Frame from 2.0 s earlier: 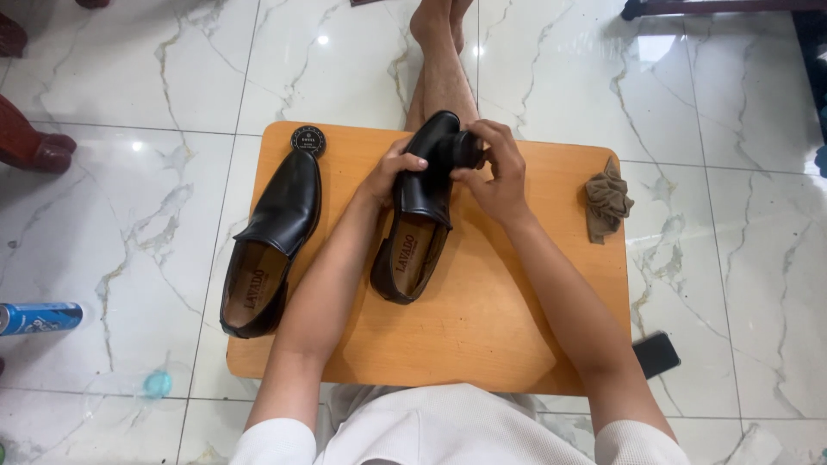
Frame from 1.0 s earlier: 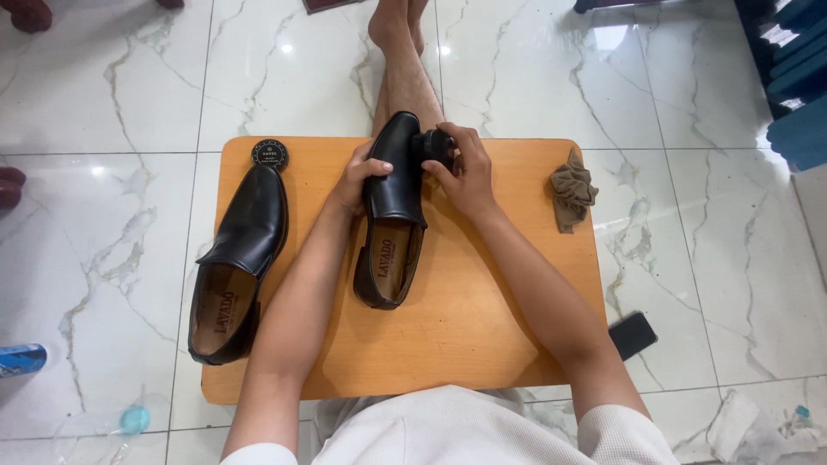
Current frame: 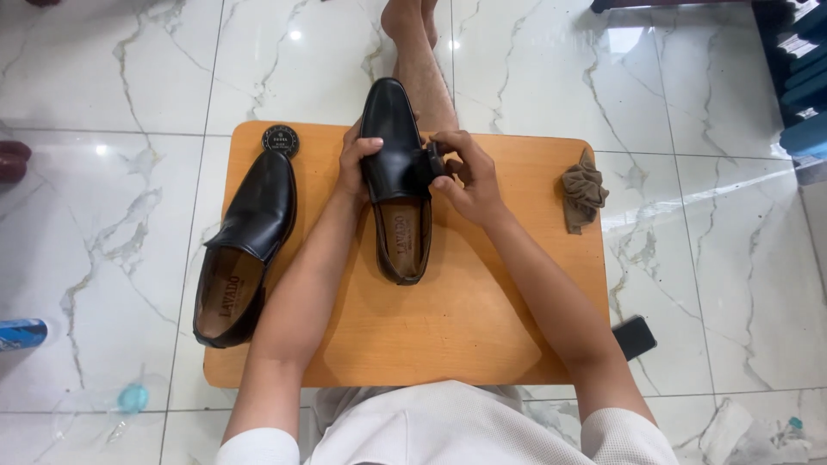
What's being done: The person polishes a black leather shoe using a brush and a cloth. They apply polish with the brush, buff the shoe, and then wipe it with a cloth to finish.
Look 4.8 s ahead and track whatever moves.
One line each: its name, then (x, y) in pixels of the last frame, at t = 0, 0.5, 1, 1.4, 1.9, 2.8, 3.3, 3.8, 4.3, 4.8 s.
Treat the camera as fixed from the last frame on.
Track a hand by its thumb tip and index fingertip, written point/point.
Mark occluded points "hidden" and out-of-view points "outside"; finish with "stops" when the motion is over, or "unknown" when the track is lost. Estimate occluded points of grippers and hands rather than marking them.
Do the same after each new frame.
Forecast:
black leather loafer: (397, 181) (396, 185) (399, 188) (401, 186) (401, 187) (410, 199) (412, 208) (414, 216) (420, 222) (410, 223)
small black shoe brush: (430, 164) (429, 158) (433, 155) (433, 158) (430, 153) (439, 153) (438, 155) (442, 178) (431, 182) (401, 215)
left hand: (392, 136)/(401, 108) (387, 140)/(399, 115) (390, 145)/(399, 121) (392, 144)/(398, 118) (394, 143)/(401, 116) (387, 136)/(402, 121) (396, 140)/(414, 128) (410, 140)/(425, 120) (421, 144)/(427, 119) (406, 133)/(424, 111)
right hand: (430, 179)/(431, 134) (430, 174)/(437, 136) (437, 164)/(441, 134) (432, 169)/(437, 132) (432, 168)/(440, 135) (435, 164)/(440, 130) (435, 166)/(441, 133) (446, 193)/(429, 150) (412, 201)/(425, 156) (386, 250)/(381, 199)

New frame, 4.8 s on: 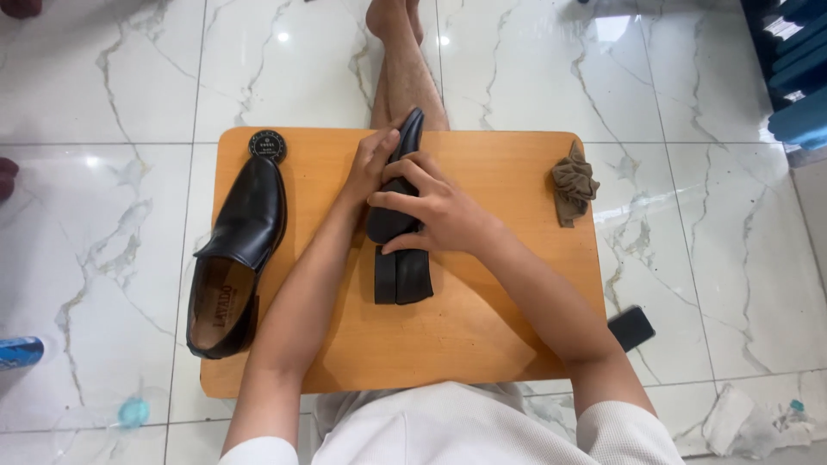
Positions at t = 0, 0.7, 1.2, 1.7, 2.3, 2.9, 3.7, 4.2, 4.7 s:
black leather loafer: (402, 222) (394, 239) (385, 241) (384, 237) (381, 241) (389, 238) stops
small black shoe brush: (392, 214) (402, 204) (405, 202) (395, 214) (399, 217) (429, 180) (403, 206) (424, 174) (413, 185)
left hand: (395, 132)/(413, 108) (408, 149)/(432, 147) (421, 151)/(438, 142) (406, 147)/(438, 136) (415, 154)/(445, 154) (413, 149)/(436, 153) (408, 148)/(429, 144) (417, 144)/(433, 142) (407, 145)/(424, 140)
right hand: (377, 250)/(370, 199) (384, 239)/(380, 193) (384, 240)/(379, 183) (375, 248)/(366, 204) (387, 253)/(369, 209) (405, 220)/(403, 163) (385, 244)/(379, 193) (401, 206)/(409, 151) (388, 219)/(387, 162)

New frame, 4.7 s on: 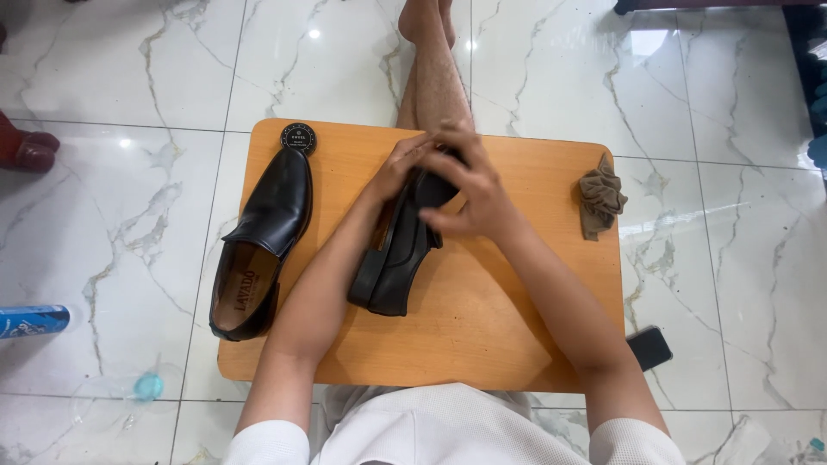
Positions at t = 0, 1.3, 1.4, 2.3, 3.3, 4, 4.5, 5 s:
small black shoe brush: (438, 181) (412, 205) (427, 185) (415, 202) (419, 204) (434, 192) (453, 178) (424, 212)
left hand: (432, 141)/(449, 137) (420, 146)/(445, 139) (434, 157)/(454, 147) (438, 151)/(451, 137) (435, 163)/(454, 147) (428, 145)/(450, 148) (432, 153)/(451, 156) (430, 151)/(455, 144)
right hand: (411, 213)/(414, 157) (391, 236)/(388, 184) (401, 218)/(401, 162) (398, 230)/(389, 184) (402, 229)/(393, 189) (410, 224)/(413, 151) (428, 203)/(432, 138) (395, 243)/(392, 180)

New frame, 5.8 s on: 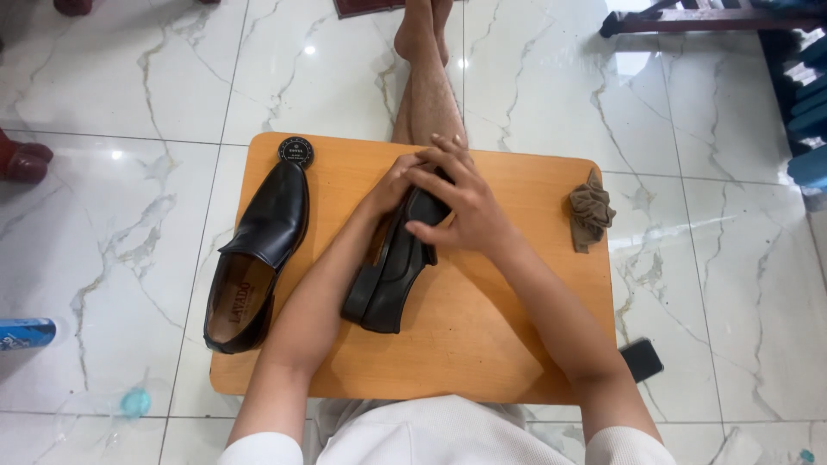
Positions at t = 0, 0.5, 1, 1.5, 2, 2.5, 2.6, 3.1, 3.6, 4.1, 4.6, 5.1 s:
small black shoe brush: (429, 203) (404, 249) (383, 293) (403, 244) (390, 279) (397, 259) (386, 282) (408, 244) (406, 243) (384, 286) (410, 241) (391, 296)
right hand: (401, 227)/(404, 176) (381, 270)/(377, 221) (364, 328)/(350, 276) (376, 281)/(383, 215) (371, 321)/(356, 260) (371, 296)/(368, 231) (369, 331)/(350, 258) (389, 282)/(382, 226) (395, 284)/(387, 227) (383, 329)/(356, 289) (408, 279)/(387, 234) (406, 333)/(368, 294)

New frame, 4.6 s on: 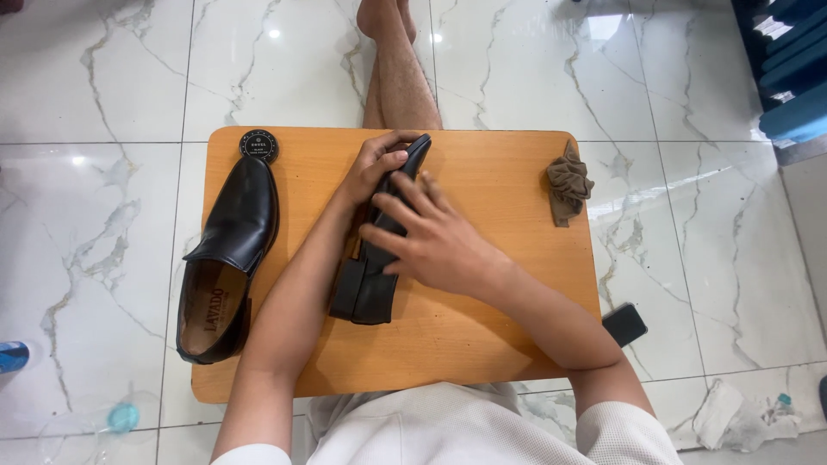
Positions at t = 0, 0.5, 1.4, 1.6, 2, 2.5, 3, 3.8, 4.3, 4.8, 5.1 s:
black leather loafer: (380, 235) (380, 234) (383, 232) (378, 234) (375, 232) (383, 237) (381, 237) (373, 231) (375, 233) (386, 225) (393, 206)
small black shoe brush: (389, 232) (373, 290) (369, 291) (384, 242) (371, 249) (407, 165) (410, 165) (415, 174) (431, 154) (437, 151) (434, 148)
left hand: (402, 151)/(421, 137) (401, 154)/(422, 137) (404, 152)/(425, 137) (401, 153)/(420, 138) (403, 154)/(422, 136) (392, 150)/(415, 149) (397, 143)/(423, 140) (389, 141)/(413, 145) (393, 145)/(408, 154) (400, 166)/(406, 156) (392, 142)/(397, 121)
right hand: (390, 271)/(364, 227) (390, 326)/(349, 291) (385, 311)/(347, 290) (372, 301)/(361, 228) (342, 278)/(335, 226) (379, 200)/(389, 143) (382, 199)/(432, 169) (403, 207)/(431, 180) (423, 179)/(444, 166) (420, 174)/(449, 161) (419, 159)/(446, 147)

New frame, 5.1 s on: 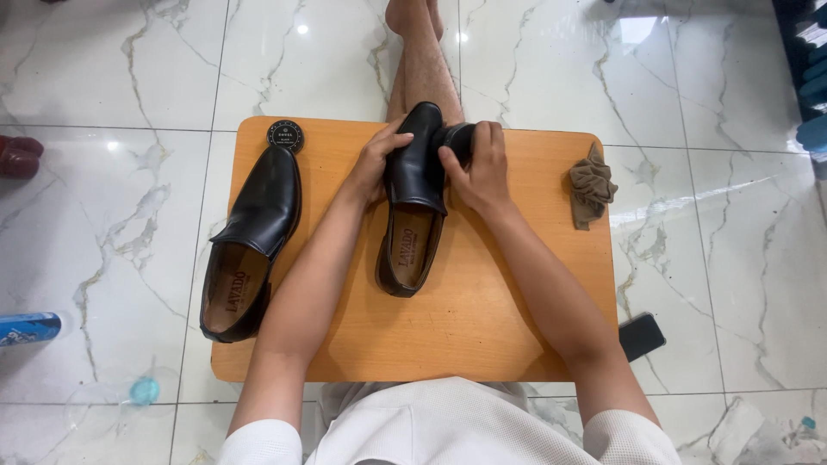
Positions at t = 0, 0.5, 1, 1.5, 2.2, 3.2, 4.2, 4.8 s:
black leather loafer: (413, 199) (411, 203) (413, 211) (416, 217) (415, 220) (417, 228) stops
small black shoe brush: (456, 142) (452, 149) (447, 160) (468, 135) (466, 138) (464, 139) (456, 143) (456, 142)
left hand: (414, 135)/(421, 114) (416, 151)/(421, 116) (421, 157)/(432, 127) (427, 140)/(438, 137) (427, 146)/(437, 144) (432, 157)/(446, 154) (442, 155)/(445, 163) (445, 162)/(441, 173)
right hand: (441, 153)/(468, 142) (428, 170)/(464, 152) (422, 187)/(461, 150) (450, 147)/(482, 133) (447, 157)/(474, 117) (458, 165)/(461, 117) (458, 166)/(452, 119) (471, 137)/(458, 123)

